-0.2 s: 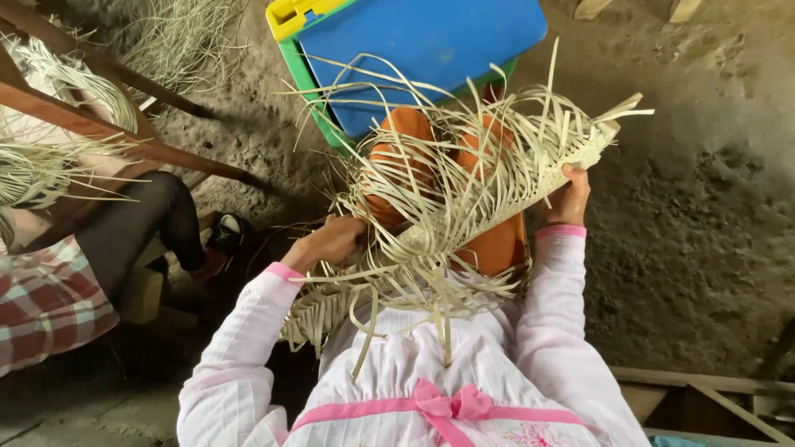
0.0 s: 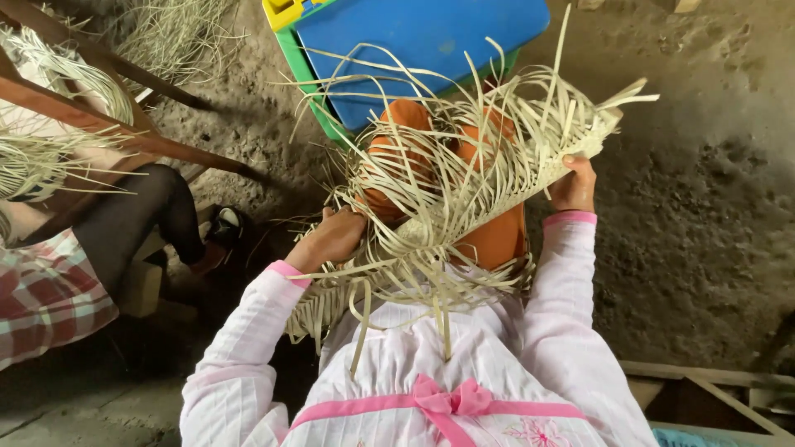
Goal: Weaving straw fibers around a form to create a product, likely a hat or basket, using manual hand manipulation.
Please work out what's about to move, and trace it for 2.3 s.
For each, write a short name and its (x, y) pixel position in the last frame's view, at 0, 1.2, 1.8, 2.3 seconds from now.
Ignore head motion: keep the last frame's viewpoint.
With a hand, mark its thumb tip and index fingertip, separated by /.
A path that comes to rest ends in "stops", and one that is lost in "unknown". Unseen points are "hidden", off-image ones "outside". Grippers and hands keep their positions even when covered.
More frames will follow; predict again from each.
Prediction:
woven straw piece with loose fibers: (460, 202) (445, 210) (435, 220) (404, 209)
left hand: (353, 238)/(357, 241) (371, 302)/(358, 260) (346, 288)/(348, 257) (310, 266)/(316, 250)
right hand: (566, 161)/(563, 120) (573, 141)/(566, 119) (576, 147)/(581, 142) (443, 226)/(444, 224)

